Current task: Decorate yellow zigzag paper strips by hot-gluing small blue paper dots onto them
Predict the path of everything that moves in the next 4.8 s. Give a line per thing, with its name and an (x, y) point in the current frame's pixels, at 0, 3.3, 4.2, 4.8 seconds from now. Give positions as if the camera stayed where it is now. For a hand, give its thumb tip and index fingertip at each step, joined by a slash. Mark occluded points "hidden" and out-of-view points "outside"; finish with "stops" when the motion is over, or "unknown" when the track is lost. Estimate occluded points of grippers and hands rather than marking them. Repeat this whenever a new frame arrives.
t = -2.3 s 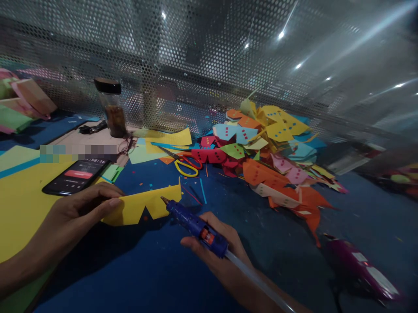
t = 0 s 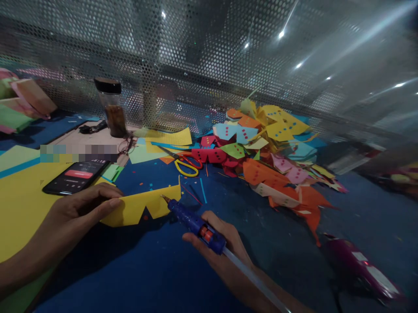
yellow zigzag paper strip: (145, 203) (137, 188) (143, 206) (144, 208)
blue hot glue gun: (197, 226) (211, 220) (199, 240) (197, 240)
left hand: (125, 201)/(121, 202) (115, 190)/(112, 192) (124, 199)/(118, 207) (124, 201)/(119, 208)
right hand: (184, 233)/(200, 238) (193, 231)/(207, 236) (196, 244)/(192, 235) (201, 248)/(193, 235)

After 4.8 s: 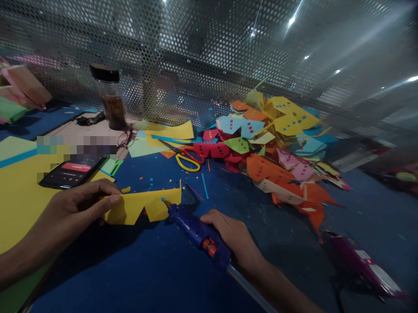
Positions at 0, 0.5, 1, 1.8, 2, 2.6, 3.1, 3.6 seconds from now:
right hand: (202, 244)/(194, 231) (206, 241)/(197, 232) (205, 241)/(196, 232) (197, 238)/(198, 234) (198, 238)/(198, 236) (200, 239)/(199, 235) (194, 236)/(200, 235) (196, 239)/(200, 234)

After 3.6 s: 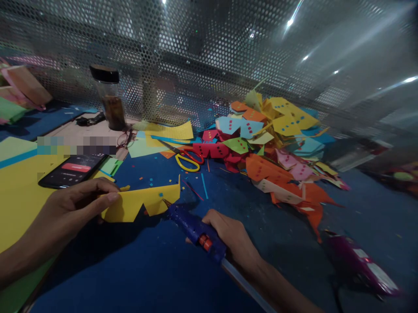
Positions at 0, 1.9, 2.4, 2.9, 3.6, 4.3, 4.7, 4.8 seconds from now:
yellow zigzag paper strip: (142, 200) hidden hidden (136, 187) (139, 190) (143, 199) stops
blue hot glue gun: (197, 233) (205, 221) (203, 223) (204, 222) (210, 221) (203, 229) stops
small blue paper dot: (161, 195) hidden hidden (153, 179) (155, 183) (161, 194) stops
right hand: (195, 239)/(199, 234) (199, 239)/(212, 237) (199, 239)/(211, 239) (199, 237)/(213, 239) (194, 240)/(209, 236) (188, 237)/(203, 233) (198, 240)/(200, 231) (198, 239)/(200, 231)

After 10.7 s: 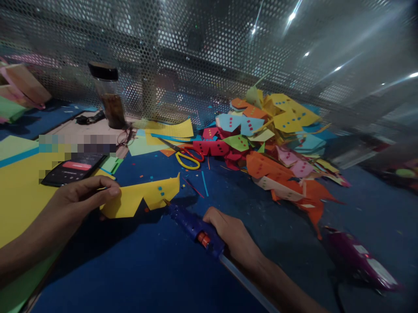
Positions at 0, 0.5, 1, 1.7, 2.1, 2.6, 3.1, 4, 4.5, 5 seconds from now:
yellow zigzag paper strip: (142, 194) (140, 192) (128, 171) (129, 172) (130, 173) (131, 173) (135, 178) (139, 185) stops
blue hot glue gun: (196, 231) (210, 218) (208, 201) (198, 199) (196, 199) (203, 199) (206, 207) (199, 209) stops
small blue paper dot: (160, 188) (158, 185) (144, 160) (144, 163) (146, 165) (147, 165) (151, 169) (156, 176) stops
small blue paper dot: (163, 194) (161, 191) (148, 165) (148, 168) (150, 170) (150, 170) (154, 174) (159, 181) stops
left hand: (122, 188)/(117, 193) (120, 185)/(117, 191) (107, 173)/(102, 175) (106, 173)/(101, 173) (106, 175)/(100, 175) (108, 174)/(103, 175) (115, 176)/(111, 184) (121, 180)/(118, 187) stops
right hand: (202, 240)/(204, 235) (196, 225)/(213, 232) (194, 214)/(203, 222) (191, 210)/(194, 210) (191, 210)/(195, 210) (193, 209)/(196, 210) (189, 218)/(200, 221) stops

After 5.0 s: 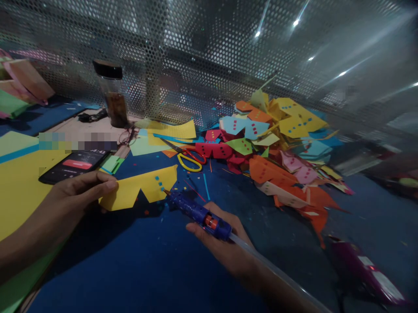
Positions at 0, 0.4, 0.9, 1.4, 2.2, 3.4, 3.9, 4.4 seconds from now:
yellow zigzag paper strip: (140, 187) (140, 187) (140, 188) (142, 186) (149, 183) (155, 191) stops
blue hot glue gun: (200, 216) (198, 215) (199, 215) (196, 220) (175, 216) (169, 220) stops
small blue paper dot: (157, 178) (157, 179) (157, 180) (158, 178) (165, 175) (171, 182) stops
small blue paper dot: (160, 183) (161, 184) (161, 185) (161, 184) (168, 179) (173, 187) stops
small blue paper dot: (163, 189) (163, 189) (163, 190) (163, 189) (169, 184) (175, 192) stops
left hand: (121, 183)/(116, 188) (122, 181)/(117, 189) (121, 182)/(117, 187) (122, 181)/(118, 185) (124, 183)/(122, 187) (128, 193)/(128, 197) stops
right hand: (188, 223)/(203, 228) (188, 223)/(202, 228) (188, 222)/(202, 227) (185, 230)/(200, 235) (166, 226)/(179, 229) (155, 230)/(171, 231) (158, 229)/(175, 231) (166, 227)/(179, 231)

